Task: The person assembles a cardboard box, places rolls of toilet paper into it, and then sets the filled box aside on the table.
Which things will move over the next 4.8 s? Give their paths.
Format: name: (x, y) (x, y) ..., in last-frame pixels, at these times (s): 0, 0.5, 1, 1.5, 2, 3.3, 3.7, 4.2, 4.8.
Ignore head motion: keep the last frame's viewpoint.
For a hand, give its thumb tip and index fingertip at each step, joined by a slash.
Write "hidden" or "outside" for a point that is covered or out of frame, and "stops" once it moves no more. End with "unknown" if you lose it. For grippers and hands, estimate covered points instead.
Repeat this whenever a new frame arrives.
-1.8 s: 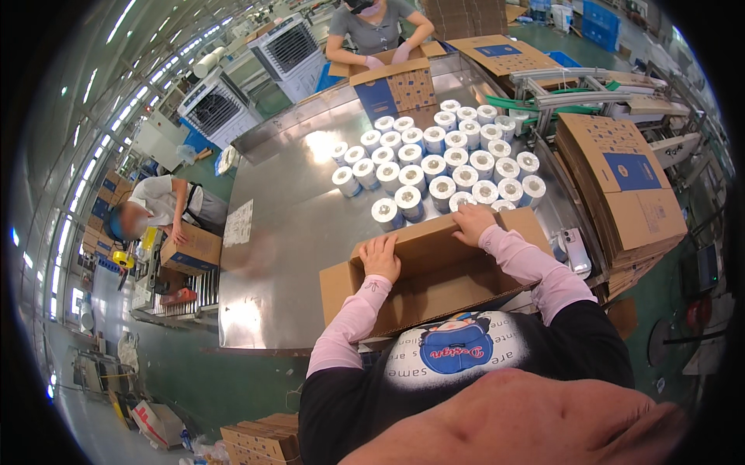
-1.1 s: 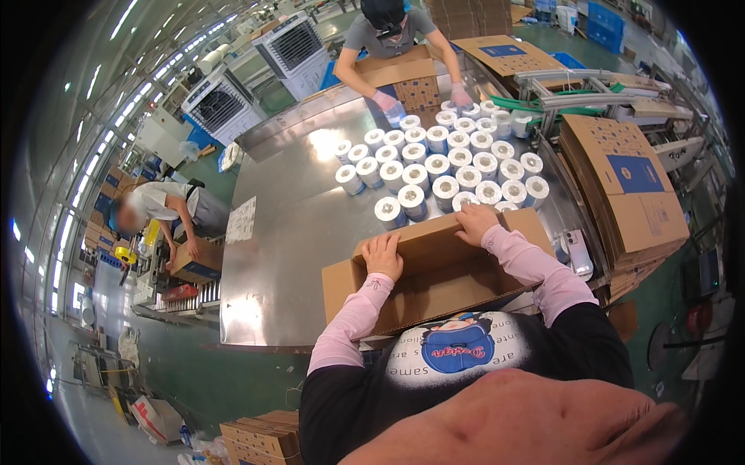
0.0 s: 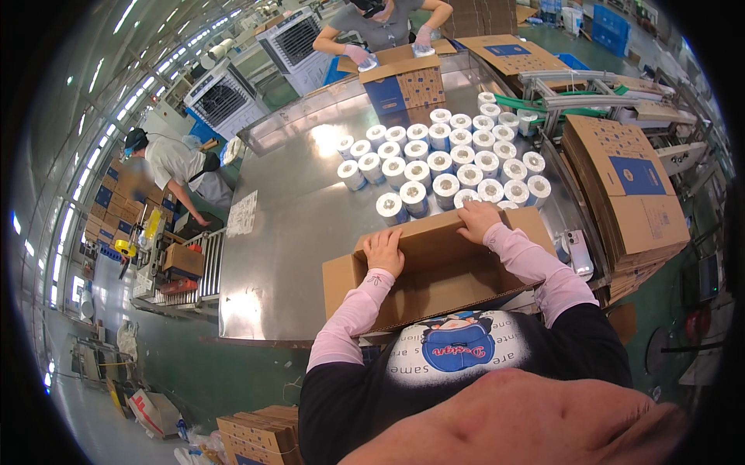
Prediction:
left hand: (397, 250)/(400, 231) (397, 250)/(400, 231) (396, 250)/(399, 231) (396, 249)/(400, 230) (396, 248)/(400, 230) (397, 249)/(400, 231) (397, 249)/(400, 231) (406, 233)/(394, 242) (412, 207)/(393, 202)
right hand: (461, 230)/(465, 217) (461, 230)/(465, 217) (461, 230)/(465, 217) (461, 230)/(463, 217) (461, 229)/(464, 216) (462, 230)/(465, 217) (461, 230)/(465, 217) (460, 232)/(465, 223) (494, 189)/(493, 182)

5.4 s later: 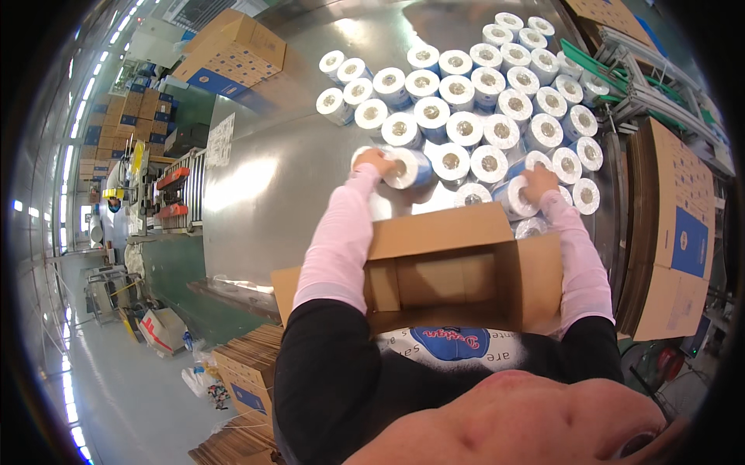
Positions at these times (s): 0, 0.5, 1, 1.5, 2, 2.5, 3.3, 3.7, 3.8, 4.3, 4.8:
brown cardboard box with blue print: (433, 273) (433, 273) (433, 273) (433, 273) (433, 273) (433, 273) (409, 284) (415, 275) stops
pair of wrapped toilet paper rolls: (390, 166) (422, 291) (455, 289) (437, 275) stops
pair of wrapped toilet paper rolls: (526, 184) (505, 272) (477, 274) stops
pair of wrapped toilet paper rolls: (461, 180) (461, 180) (461, 180) (462, 184) (429, 153) (335, 319) (353, 298) (353, 298) (353, 298) (353, 298) hidden
pair of wrapped toilet paper rolls: (545, 215) (545, 215) (545, 215) (544, 217) (551, 210) (415, 305) (398, 283) (398, 283) (398, 283) (398, 283) hidden
pair of wrapped toilet paper rolls: (477, 146) (477, 146) (477, 146) (477, 146) (477, 146) (477, 146) (477, 146) (467, 163) (463, 167) (334, 223) (342, 298)
pair of wrapped toilet paper rolls: hidden hidden (553, 168) (553, 168) (553, 168) (553, 168) (553, 168) (540, 162) (535, 162) (542, 149) (388, 287)
left hand: (394, 161)/(385, 155) (393, 299)/(404, 280) (464, 277)/(473, 269) (458, 204)/(462, 182) (422, 158)/(411, 148) (326, 317)/(336, 299) (439, 209)/(443, 188) (471, 182)/(467, 167) (467, 182)/(464, 167) (324, 218)/(337, 198) (352, 315)/(364, 289)
right hand: (526, 188)/(527, 174) (520, 293)/(508, 276) (514, 268)/(520, 236) (535, 230)/(536, 203) (546, 216)/(551, 206) (427, 281)/(413, 270) (466, 252)/(464, 230) (532, 178)/(532, 155) (527, 171)/(531, 154) (538, 163)/(528, 151) (387, 311)/(368, 293)

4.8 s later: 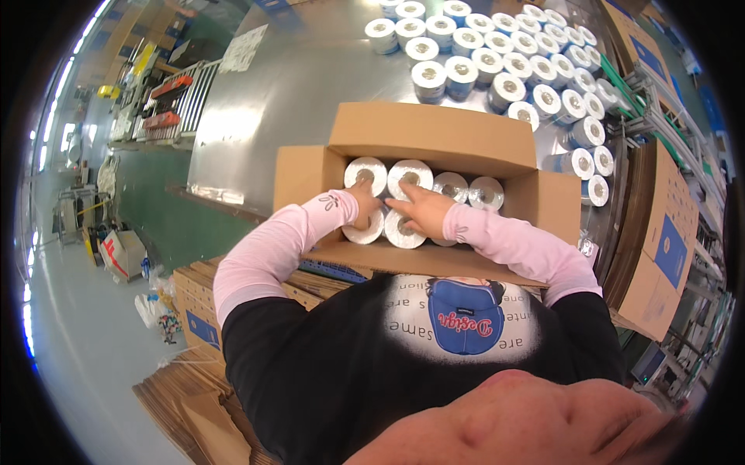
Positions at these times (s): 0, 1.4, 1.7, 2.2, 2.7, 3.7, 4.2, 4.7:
brown cardboard box with blue print: (428, 198) (428, 198) (428, 198) (433, 180) (428, 196) stops
pair of wrapped toilet paper rolls: (445, 77) (454, 70) (466, 202) (447, 197) stops
pair of wrapped toilet paper rolls: (559, 105) (548, 143) (553, 174) (493, 196) stops
pair of wrapped toilet paper rolls: (516, 101) (516, 101) (516, 101) (516, 101) (499, 79) (433, 99) (344, 194) (340, 176)
pair of wrapped toilet paper rolls: hidden (592, 147) (592, 147) (592, 147) (580, 152) (600, 130) (395, 198) (414, 182)
left hand: (364, 227)/(379, 205) (437, 70)/(431, 64) (446, 189)/(450, 169) (421, 104)/(422, 90) (493, 96)/(494, 79) (416, 83)/(421, 72) (345, 188)/(356, 174) (434, 77)/(432, 61)
right hand: (410, 221)/(395, 199) (547, 161)/(548, 152) (567, 170)/(557, 155) (520, 198)/(528, 174) (577, 166)/(570, 154) (591, 154)/(587, 133) (401, 214)/(384, 188) (539, 118)/(535, 101)

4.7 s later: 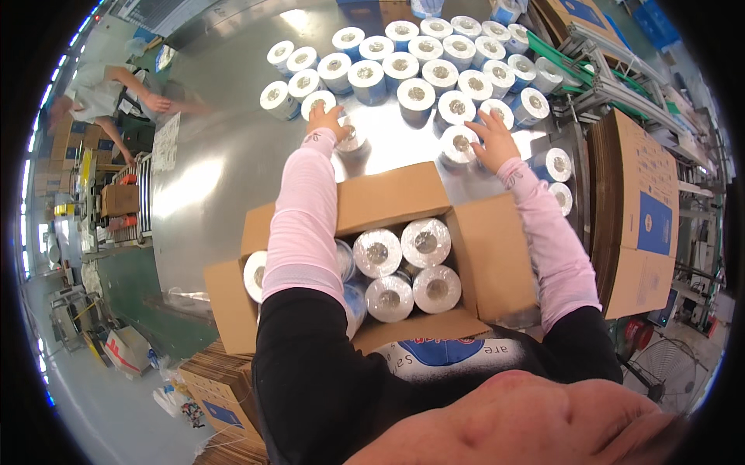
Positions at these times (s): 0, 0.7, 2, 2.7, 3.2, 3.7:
brown cardboard box with blue print: (372, 262) (372, 262) (372, 261) (381, 237) (389, 260) (258, 229)
pair of wrapped toilet paper rolls: (333, 121) (329, 141) (371, 442) (371, 442) hidden hidden
pair of wrapped toilet paper rolls: (477, 130) (453, 142) (454, 300) hidden hidden hidden
left hand: (344, 130)/(337, 111) (345, 143)/(329, 132) (239, 292)/(211, 274) (338, 297)/(311, 258) (322, 276)/(314, 252) (320, 303)/(313, 275)
right hand: (470, 144)/(461, 125) (458, 159)/(447, 142) (482, 301)/(482, 287) (420, 174)/(422, 152) (469, 295)/(463, 278) (339, 301)/(337, 271)

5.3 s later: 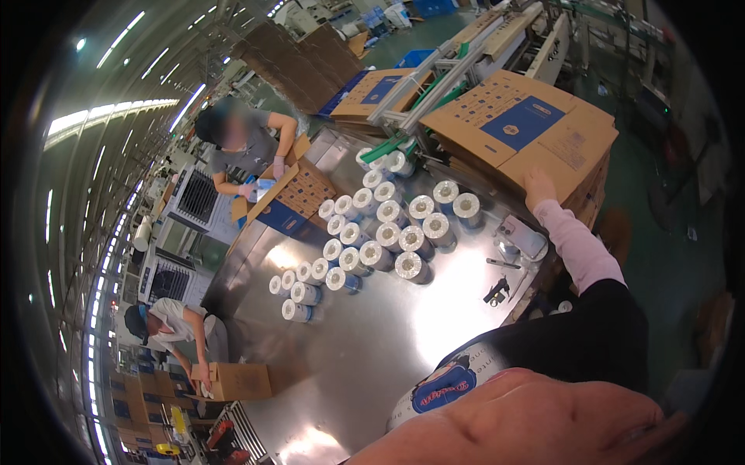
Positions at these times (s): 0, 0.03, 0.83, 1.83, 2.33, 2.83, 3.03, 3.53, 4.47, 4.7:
brown cardboard box with blue print: (524, 128) (522, 126) (340, 361) (337, 379) (351, 373) (347, 361) (343, 366) (338, 373) (407, 288) (357, 349)
left hand: (420, 380)/(416, 377) (420, 379)/(416, 377) (271, 356)/(262, 361) (264, 394)/(254, 387) (272, 377)/(250, 371) (305, 383)/(297, 362) (322, 380)/(308, 376) (312, 365)/(311, 371) (383, 383)/(391, 376) (276, 416)/(274, 391)
right hand: (533, 187)/(528, 176) (532, 188)/(526, 176) (432, 325)/(409, 315) (407, 330)/(370, 342) (411, 314)/(379, 319) (372, 315)/(387, 307) (392, 354)/(406, 343) (299, 322)/(295, 312) (469, 189)/(468, 188) (451, 276)/(450, 274)

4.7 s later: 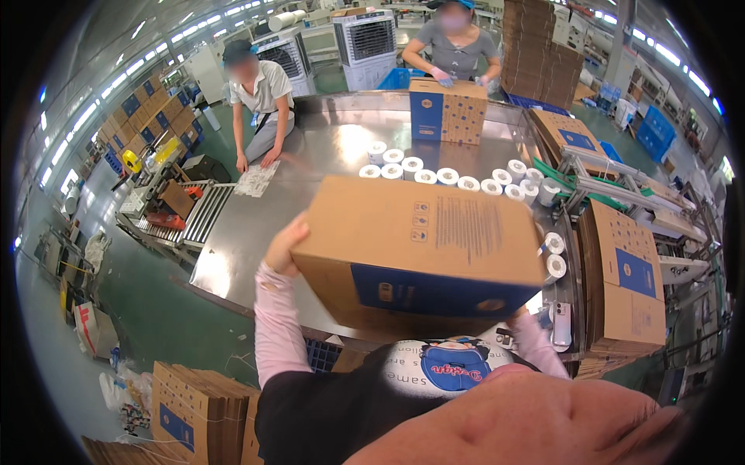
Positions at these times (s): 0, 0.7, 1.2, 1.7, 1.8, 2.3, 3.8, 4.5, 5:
brown cardboard box with blue print: (419, 256) (407, 260) (417, 267) (421, 281) (415, 277) (426, 273) (452, 285) stops
pair of wrapped toilet paper rolls: hidden hidden hidden (470, 213) (470, 213) (470, 213) (479, 238) (486, 207) (479, 257)
pair of wrapped toilet paper rolls: hidden hidden hidden hidden hidden hidden (522, 236) (519, 276) (538, 229)
left hand: (309, 227)/(327, 208) (441, 247)/(440, 216) (342, 252)/(338, 251) (336, 234)/(346, 231) (333, 236)/(342, 233) (370, 220)/(354, 222) (471, 268)/(476, 254) (472, 217)/(466, 218) (439, 270)/(441, 265)
right hand: (500, 290)/(496, 288) (485, 232)/(488, 203) (516, 257)/(520, 242) (500, 234)/(500, 219) (495, 231)/(500, 220) (485, 233)/(503, 224) (493, 245)/(492, 232) (511, 293)/(513, 281) (550, 239)/(543, 226)

